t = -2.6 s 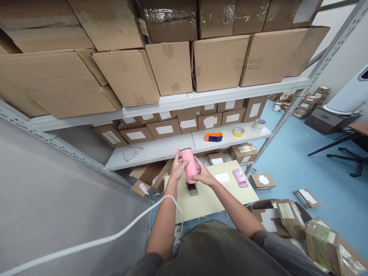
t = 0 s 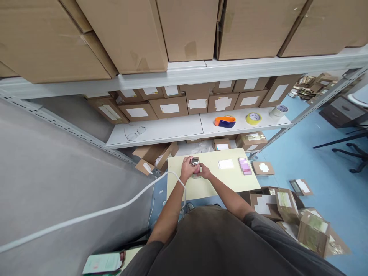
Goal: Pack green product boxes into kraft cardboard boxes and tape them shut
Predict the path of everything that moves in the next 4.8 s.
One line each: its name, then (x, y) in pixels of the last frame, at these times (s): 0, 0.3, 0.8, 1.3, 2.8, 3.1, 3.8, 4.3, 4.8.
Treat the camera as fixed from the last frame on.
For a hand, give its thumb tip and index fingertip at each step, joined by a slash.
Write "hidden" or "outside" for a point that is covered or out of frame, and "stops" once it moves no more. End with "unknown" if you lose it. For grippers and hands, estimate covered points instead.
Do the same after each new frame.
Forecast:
green product box: (197, 173) (198, 169) (197, 169) (198, 171) (176, 164) (172, 162) (176, 164) stops
orange and blue tape dispenser: (225, 122) (225, 122) (225, 122) (225, 122) (225, 122) (225, 122) (222, 121) (220, 123) (220, 148)
left hand: (198, 165)/(195, 157) (199, 173)/(196, 163) (195, 170)/(194, 164) (194, 175)/(195, 169) (171, 164)/(169, 161) (173, 162)/(169, 155) (209, 160)/(208, 153) (198, 167)/(197, 161) (196, 170)/(197, 164)

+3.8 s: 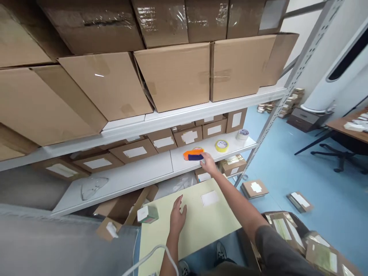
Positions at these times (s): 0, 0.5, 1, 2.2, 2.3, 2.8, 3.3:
orange and blue tape dispenser: (194, 155) (194, 157) (198, 185) (218, 219) (227, 219) stops
left hand: (184, 206)/(183, 195) (171, 220)/(171, 210) (170, 224)/(172, 214) (180, 262)/(178, 249) outside/(170, 268) unknown
right hand: (200, 163)/(198, 154) (197, 162)/(194, 160) (200, 194)/(198, 190) (217, 224)/(214, 220) (207, 232)/(203, 226) outside unknown

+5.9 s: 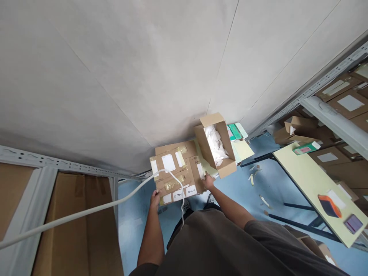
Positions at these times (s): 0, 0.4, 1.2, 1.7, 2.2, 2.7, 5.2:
flattened carton with several white labels: (177, 175) (174, 176) (174, 177) (167, 178) (168, 178) (179, 171) hidden
left hand: (164, 188)/(162, 191) (163, 191)/(161, 193) (164, 194)/(161, 195) (155, 194)/(151, 197) (158, 193)/(155, 196) (163, 185)/(161, 187) (328, 158)/(325, 150)
right hand: (201, 180)/(201, 176) (194, 181)/(193, 181) (198, 182)/(197, 177) (190, 184)/(191, 181) (192, 184)/(193, 182) (202, 181)/(204, 173) (354, 188)/(348, 185)

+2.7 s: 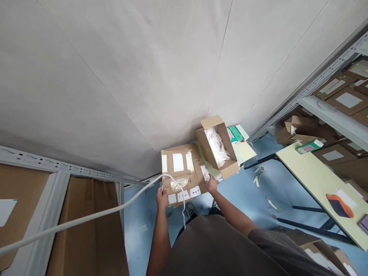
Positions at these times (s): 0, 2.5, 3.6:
small kraft cardboard box: hidden (343, 166) (330, 159)
left hand: (167, 188)/(165, 189) (332, 155)/(329, 147) (325, 153)/(322, 149)
right hand: (206, 183)/(207, 174) (362, 184)/(356, 182) (335, 168)/(338, 168)

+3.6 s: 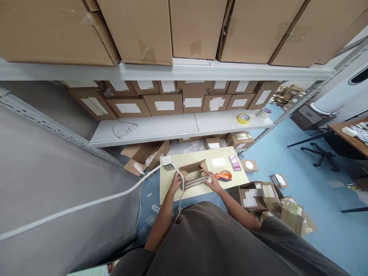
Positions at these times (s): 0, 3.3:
orange and blue tape dispenser: (224, 176) (206, 175)
right hand: (203, 182)/(204, 173) (206, 175)/(206, 174)

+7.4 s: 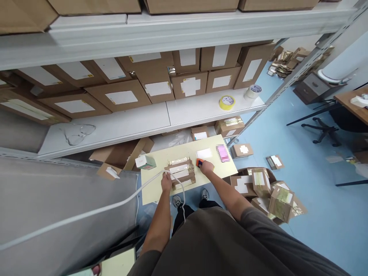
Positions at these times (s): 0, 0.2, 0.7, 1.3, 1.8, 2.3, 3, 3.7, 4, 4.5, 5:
orange and blue tape dispenser: (201, 164) (212, 167) stops
small kraft cardboard box: (181, 173) (181, 172) (180, 173) (176, 167) (176, 168) (178, 166) (179, 168) (179, 167) (180, 172) (170, 202) outside
left hand: (168, 172)/(168, 172) (168, 172)/(168, 172) (168, 172)/(169, 171) (156, 168)/(160, 168) unknown
right hand: (200, 166)/(202, 165) (209, 171)/(212, 168) (188, 168)/(192, 166) (189, 162)/(191, 161) (186, 173)/(187, 166) (195, 172)/(194, 164) (186, 177)/(185, 160) (188, 175)/(184, 159) (184, 171)/(182, 162) (173, 195)/(166, 188) outside

